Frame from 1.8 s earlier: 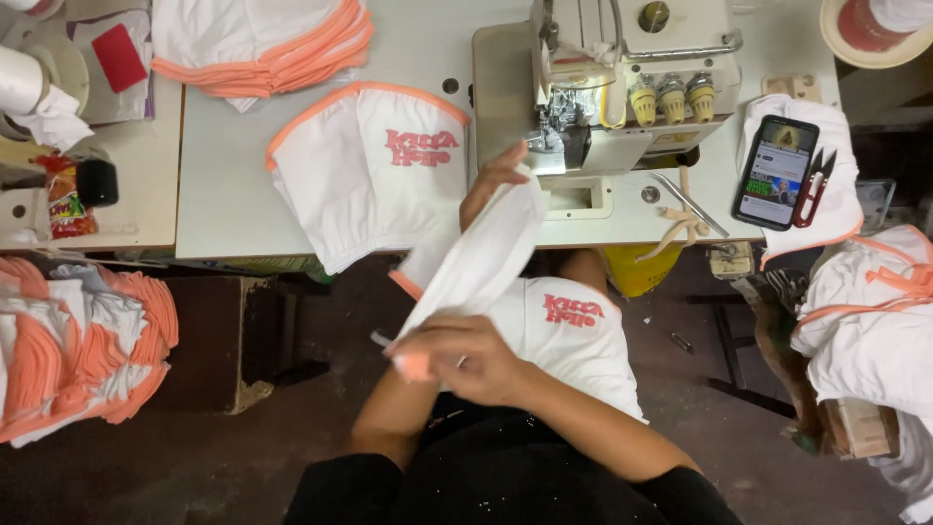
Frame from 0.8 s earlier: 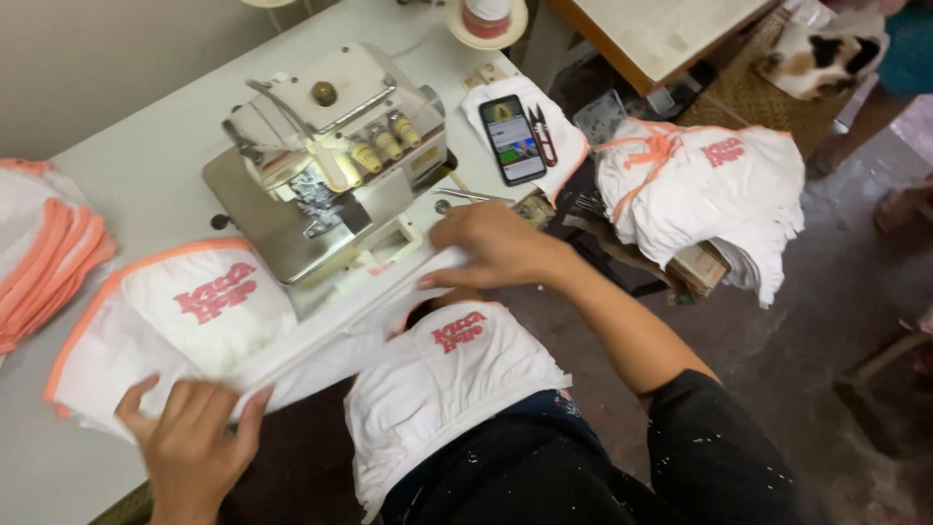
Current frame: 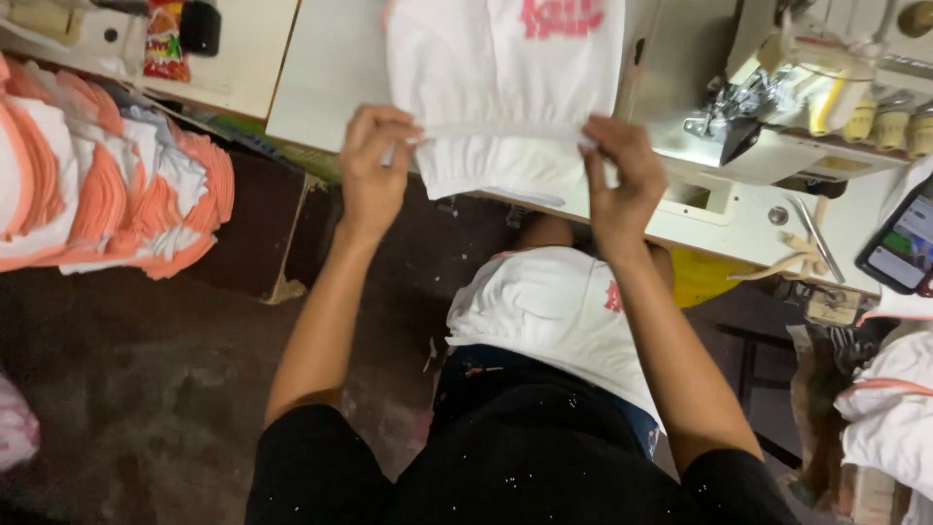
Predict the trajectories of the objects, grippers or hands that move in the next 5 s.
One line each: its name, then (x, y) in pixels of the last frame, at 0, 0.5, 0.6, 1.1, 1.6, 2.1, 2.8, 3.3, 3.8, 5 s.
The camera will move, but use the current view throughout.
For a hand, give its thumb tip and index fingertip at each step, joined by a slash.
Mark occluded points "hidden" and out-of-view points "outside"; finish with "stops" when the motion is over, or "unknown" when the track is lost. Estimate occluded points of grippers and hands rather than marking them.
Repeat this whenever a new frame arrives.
white shorts with orange trim: (503, 58) (568, 85) stops
white shorts with orange trim: (542, 314) (574, 322) (576, 324) (579, 303) (580, 285) (570, 227) (535, 160) (535, 159) (548, 157) (548, 154)
left hand: (413, 133)/(416, 138) (485, 350)/(481, 334) (486, 343)/(481, 336) (492, 312)/(494, 310) (677, 242)/(686, 202) (662, 228)/(654, 217) (715, 129)/(698, 136) (699, 108)/(698, 91) (677, 146)/(721, 151) (685, 151)/(683, 154)
right hand: (581, 140)/(584, 126) (672, 385)/(673, 383) (657, 427)/(659, 406) (762, 394)/(768, 386) (678, 208)/(685, 194) (675, 228)/(676, 212) (721, 135)/(720, 137) (724, 125)/(719, 133) (675, 210)/(668, 222) (653, 218)/(654, 221)

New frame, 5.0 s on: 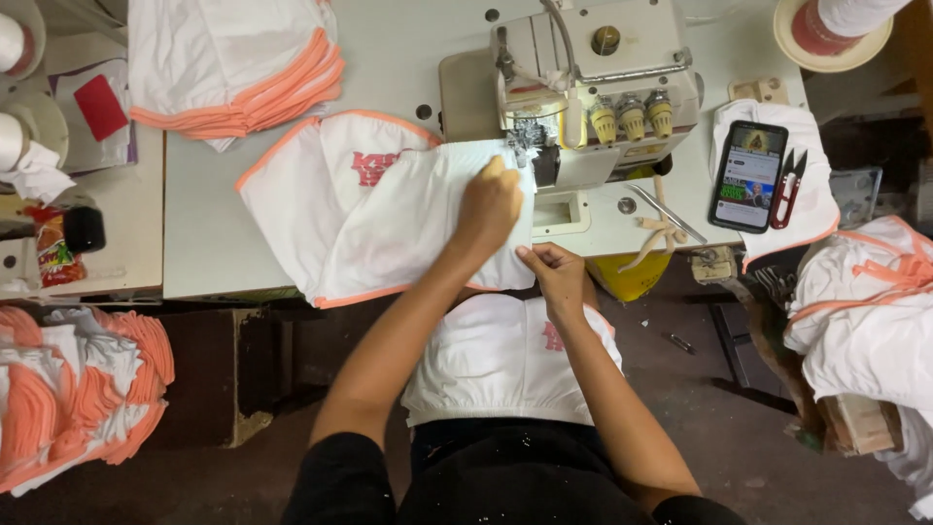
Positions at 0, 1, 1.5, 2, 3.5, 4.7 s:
white shorts with orange trim: (423, 222) (441, 202) (437, 187) (427, 158) (425, 311) (385, 302)
left hand: (512, 188)/(511, 191) (503, 276)/(519, 237) (490, 232)/(519, 212) (470, 157)/(496, 131) (517, 196)/(518, 182) (263, 245)/(268, 243)
right hand: (518, 248)/(522, 250) (526, 257)/(525, 260) (529, 221)/(528, 224) (528, 186)/(537, 218) (409, 401)/(401, 379) (426, 169)/(445, 154)

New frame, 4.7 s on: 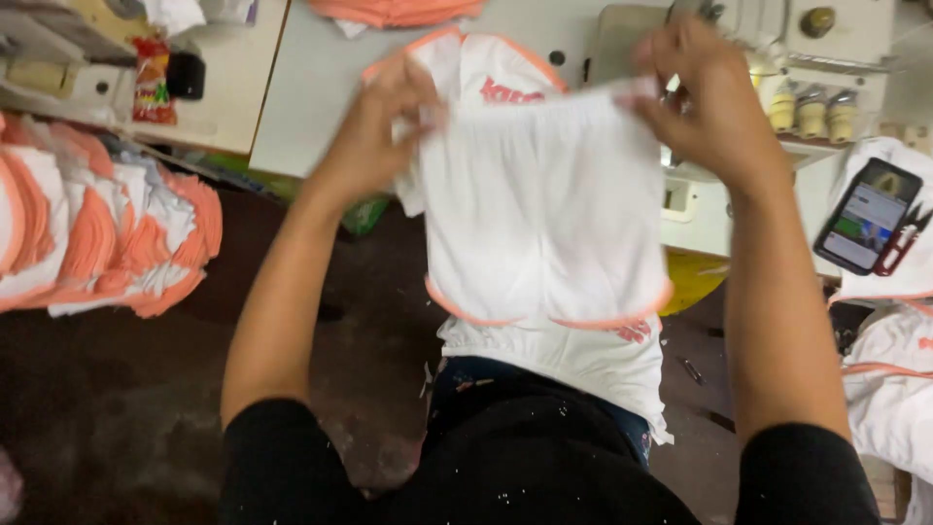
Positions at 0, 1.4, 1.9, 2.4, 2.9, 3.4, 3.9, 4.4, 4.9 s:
white shorts with orange trim: (547, 211) (485, 77) stops
white shorts with orange trim: (569, 357) (562, 320) (489, 297) (571, 242) (594, 245) (490, 174) (497, 178) (499, 177) (549, 179)
left hand: (433, 123)/(446, 120) (497, 285)/(482, 279) (396, 128)/(428, 162) (627, 217)/(616, 207) (562, 197)/(560, 170) (668, 127)/(651, 134) (647, 114)/(647, 98) (636, 149)/(662, 157) (640, 88)/(643, 74)
right hand: (618, 94)/(642, 84) (692, 399)/(691, 392) (705, 208)/(711, 209) (635, 211)/(637, 197) (778, 230)/(774, 230) (673, 144)/(665, 153) (672, 139)/(669, 145) (623, 211)/(617, 215) (632, 217)/(627, 236)

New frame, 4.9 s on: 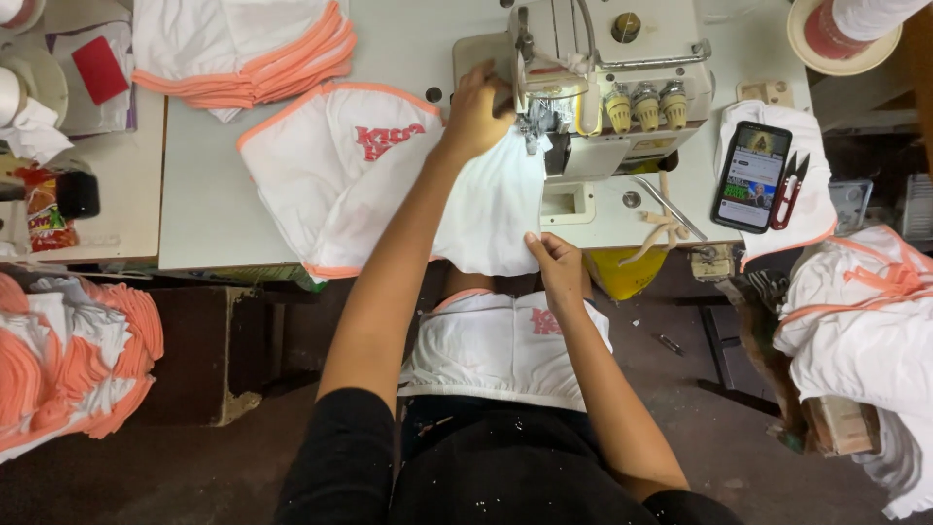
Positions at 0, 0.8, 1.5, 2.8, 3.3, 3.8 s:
white shorts with orange trim: (466, 204) (434, 203) (446, 184) (446, 185) (433, 159) (420, 160)
left hand: (509, 110)/(509, 97) (553, 198)/(559, 192) (520, 258)/(523, 244) (503, 246)/(530, 230) (480, 184)/(510, 161) (481, 168)/(477, 140)
right hand: (529, 235)/(529, 253) (524, 241)/(524, 249) (546, 227)/(519, 248) (540, 248)/(536, 252) (532, 178)/(536, 196) (522, 178)/(512, 197)

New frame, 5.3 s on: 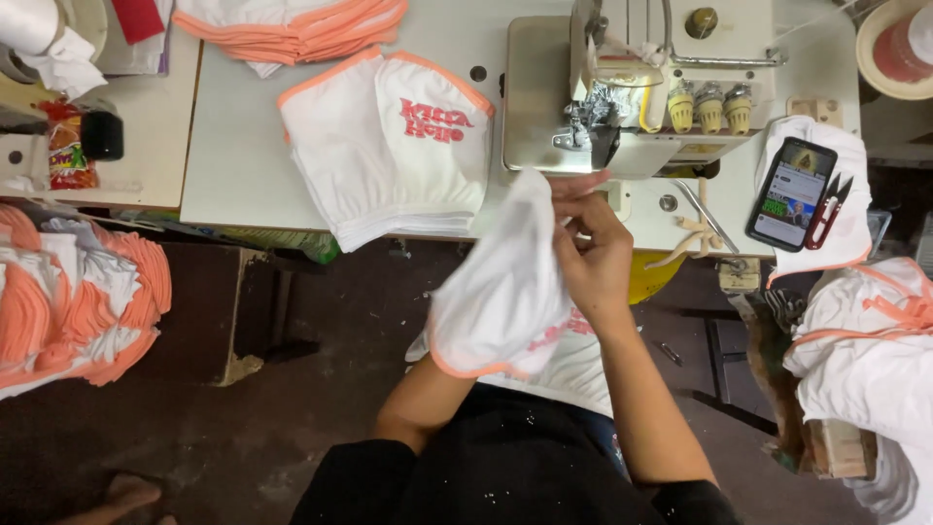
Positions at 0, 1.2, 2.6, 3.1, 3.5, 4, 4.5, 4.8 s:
white shorts with orange trim: (499, 284) (349, 83) (385, 116) stops
white shorts with orange trim: (561, 372) (561, 372) (437, 327) (507, 262) (546, 259) (480, 198) (461, 187) (464, 186)
left hand: (608, 203)/(581, 186) (192, 103)/(184, 103) (272, 251)/(304, 272) (543, 225)/(534, 215) (569, 251)/(542, 216) (547, 87)/(536, 90) (563, 130)/(564, 114) (566, 121)/(560, 106)
right hand: (552, 219)/(552, 208) (458, 62)/(471, 45) (675, 246)/(681, 238) (555, 220)/(552, 205) (595, 228)/(594, 223) (585, 143)/(582, 143) (591, 141)/(590, 147) (595, 142)/(596, 149)

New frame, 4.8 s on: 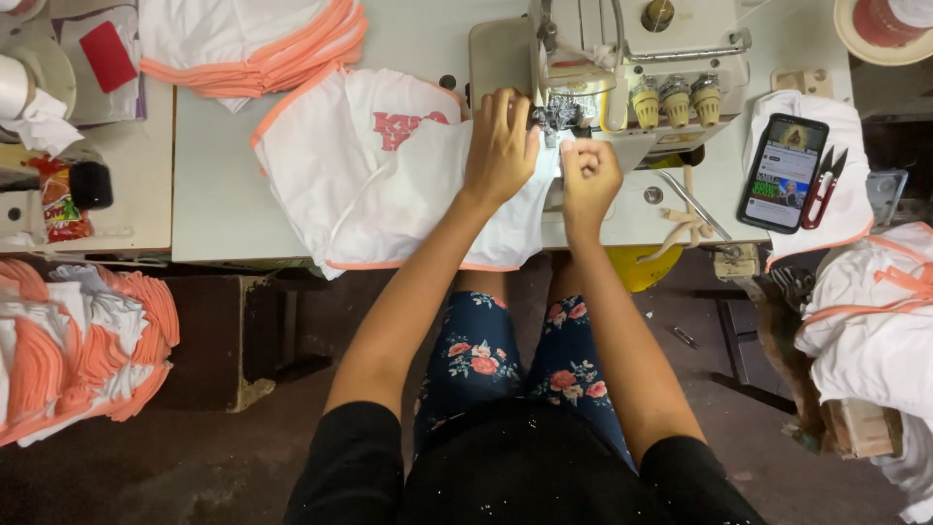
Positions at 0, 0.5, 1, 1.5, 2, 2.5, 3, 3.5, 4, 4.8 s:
white shorts with orange trim: (437, 204) (434, 205) (435, 201) (479, 202) (476, 194) (452, 190) (460, 169) (473, 161) (460, 140) (436, 210)
left hand: (535, 126)/(527, 112) (528, 152)/(509, 166) (533, 178)/(553, 172) (540, 106)/(538, 94) (506, 96)/(519, 104) (572, 174)/(578, 167) (531, 128)/(523, 92) (542, 226)/(555, 199) (504, 169)/(533, 138) (524, 247)/(500, 204)
right hand: (570, 143)/(571, 151) (549, 213)/(544, 220) (546, 214)/(539, 222) (546, 214)/(539, 219) (538, 219)/(536, 229) (547, 228)/(535, 231) (551, 224)/(544, 232) (560, 220)/(555, 227) (556, 160)/(561, 192) (525, 190)/(521, 206)

